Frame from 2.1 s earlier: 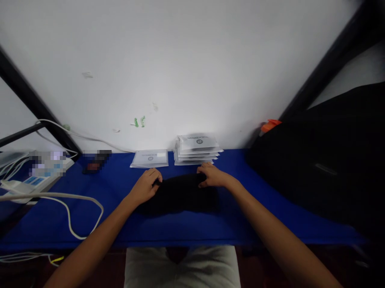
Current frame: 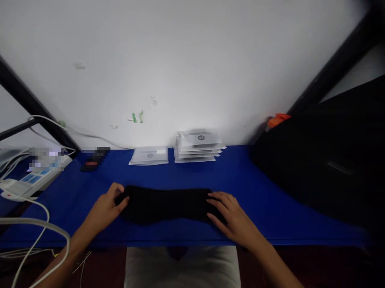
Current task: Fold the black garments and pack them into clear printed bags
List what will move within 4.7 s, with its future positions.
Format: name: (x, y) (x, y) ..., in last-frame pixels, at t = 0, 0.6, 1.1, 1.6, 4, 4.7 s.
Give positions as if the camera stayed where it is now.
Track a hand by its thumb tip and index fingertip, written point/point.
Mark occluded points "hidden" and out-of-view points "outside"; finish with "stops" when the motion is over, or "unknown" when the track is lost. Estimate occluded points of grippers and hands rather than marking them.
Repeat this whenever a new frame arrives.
black fabric garment: (168, 205) (171, 200) (169, 199) (179, 198) hidden hidden
clear printed bag: (150, 156) (150, 156) (150, 156) (150, 156) (168, 191) (155, 191)
left hand: (128, 196)/(123, 193) (158, 208)/(162, 200) (146, 195)/(141, 191) (183, 241)/(189, 221) (155, 219)/(176, 197) (159, 200)/(168, 199)
right hand: (210, 214)/(205, 202) (209, 217)/(205, 207) (209, 216)/(206, 208) (205, 220)/(198, 203) (167, 205)/(162, 201) (162, 202)/(163, 203)

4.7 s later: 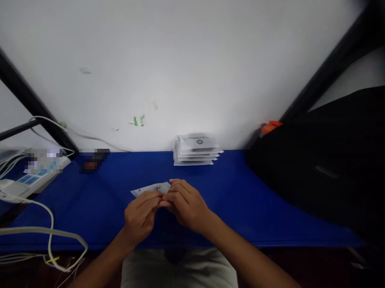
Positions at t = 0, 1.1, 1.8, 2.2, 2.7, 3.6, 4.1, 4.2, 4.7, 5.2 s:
clear printed bag: (156, 191) (169, 198) (195, 140) (200, 138) (200, 138) (195, 141) (195, 141) (194, 141) (182, 147) (190, 140)
left hand: (159, 201)/(168, 199) (153, 205)/(160, 204) (198, 206)/(198, 192) (175, 175)/(171, 165) (175, 175)/(171, 166) (178, 178)/(174, 156) (177, 177)/(176, 157) stops
right hand: (162, 202)/(163, 204) (184, 197)/(171, 187) (198, 151)/(195, 136) (190, 164)/(186, 157) (226, 148)/(224, 145) (213, 150)/(209, 144) (212, 150)/(210, 149) (212, 151)/(211, 149) (194, 161)/(187, 149) (212, 151)/(200, 139)

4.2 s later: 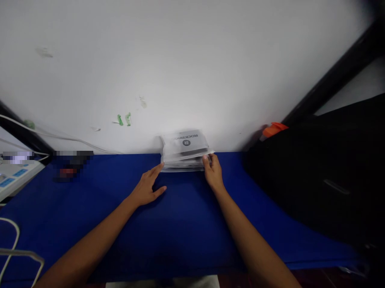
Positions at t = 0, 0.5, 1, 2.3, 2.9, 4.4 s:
clear printed bag: (186, 144) (169, 154) (180, 144) (150, 184) (142, 204) (152, 175)
right hand: (205, 156)/(205, 153) (184, 169)/(176, 156) (205, 157)/(192, 143) (176, 187)/(168, 172) (167, 200)/(161, 192) (174, 181)/(174, 185)

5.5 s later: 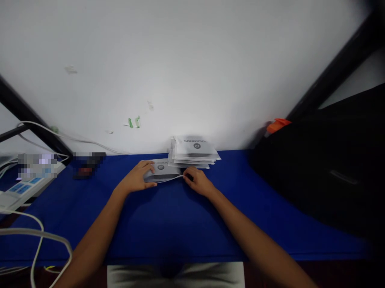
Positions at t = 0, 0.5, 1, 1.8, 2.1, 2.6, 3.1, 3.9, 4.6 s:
black fabric garment: hidden hidden (149, 187) (167, 195) (170, 196) (175, 195) (171, 196) (175, 194) (176, 202)
clear printed bag: (162, 170) (162, 171) (156, 174) (150, 163) (149, 161) (146, 159) stops
left hand: (155, 183)/(153, 174) (156, 172)/(157, 174) (141, 179)/(154, 172) (148, 169)/(148, 164) (146, 167)/(146, 160) (180, 206)/(182, 185) (169, 190)/(161, 190) (155, 173)/(142, 178) (161, 193)/(164, 190)
right hand: (185, 176)/(184, 179) (167, 187)/(155, 178) (158, 199)/(149, 197) (183, 210)/(168, 205) (177, 188)/(181, 184) (181, 188)/(179, 190) (186, 190)/(186, 191) (195, 181)/(199, 184) (196, 189)/(195, 190)

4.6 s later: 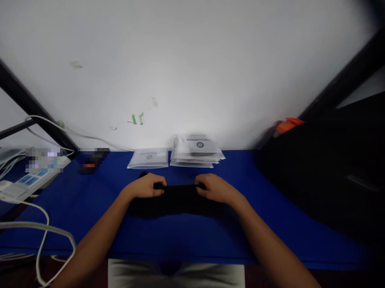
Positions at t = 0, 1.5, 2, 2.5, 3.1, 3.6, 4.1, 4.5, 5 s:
black fabric garment: (177, 200) (181, 193) (181, 192) (175, 227) stops
clear printed bag: (199, 146) (199, 146) (199, 146) (197, 146) (171, 164) (160, 194) (182, 189) (181, 196) (186, 191)
left hand: (162, 190)/(166, 188) (170, 198)/(164, 191) (162, 209)/(158, 201) (159, 217)/(156, 190) (159, 199)/(144, 179) (176, 208)/(182, 208) (152, 198)/(158, 200) (170, 214)/(168, 212) (180, 198)/(182, 200)
right hand: (198, 188)/(198, 189) (197, 201)/(197, 194) (209, 214)/(209, 210) (215, 161)/(209, 148) (194, 171)/(187, 163) (194, 208)/(185, 208) (215, 195)/(206, 195) (216, 207)/(208, 204) (187, 218)/(174, 205)

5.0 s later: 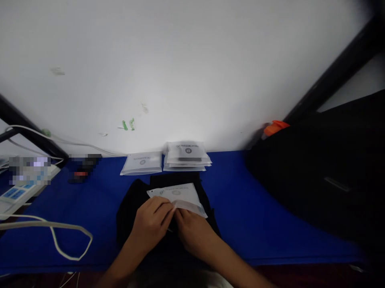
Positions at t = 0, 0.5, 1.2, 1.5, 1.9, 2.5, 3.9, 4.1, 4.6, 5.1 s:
clear printed bag: (178, 199) (174, 205) (145, 163) (141, 163) stops
black fabric garment: hidden (174, 240) (186, 214) (176, 203) (172, 203) (158, 204) (166, 203) (170, 215) (167, 220) (167, 220)
clear printed bag: (188, 151) (188, 151) (188, 151) (188, 151) (188, 151) (188, 151) (188, 151) (188, 151) (185, 151) (169, 177)
left hand: (172, 207)/(175, 208) (162, 225)/(179, 216) (135, 166)/(140, 163) (163, 186)/(162, 165) (165, 208)/(164, 178) (117, 204)/(121, 190) (145, 199)/(144, 200) (145, 226)/(142, 227) (151, 219)/(140, 197) (152, 212)/(139, 191)
right hand: (181, 224)/(167, 212) (193, 257)/(180, 248) (211, 229)/(183, 218) (204, 217)/(179, 212) (204, 213)/(180, 198) (213, 204)/(194, 201) (191, 202)/(191, 201) (205, 224)/(201, 225) (200, 164)/(192, 153) (189, 179)/(178, 170)

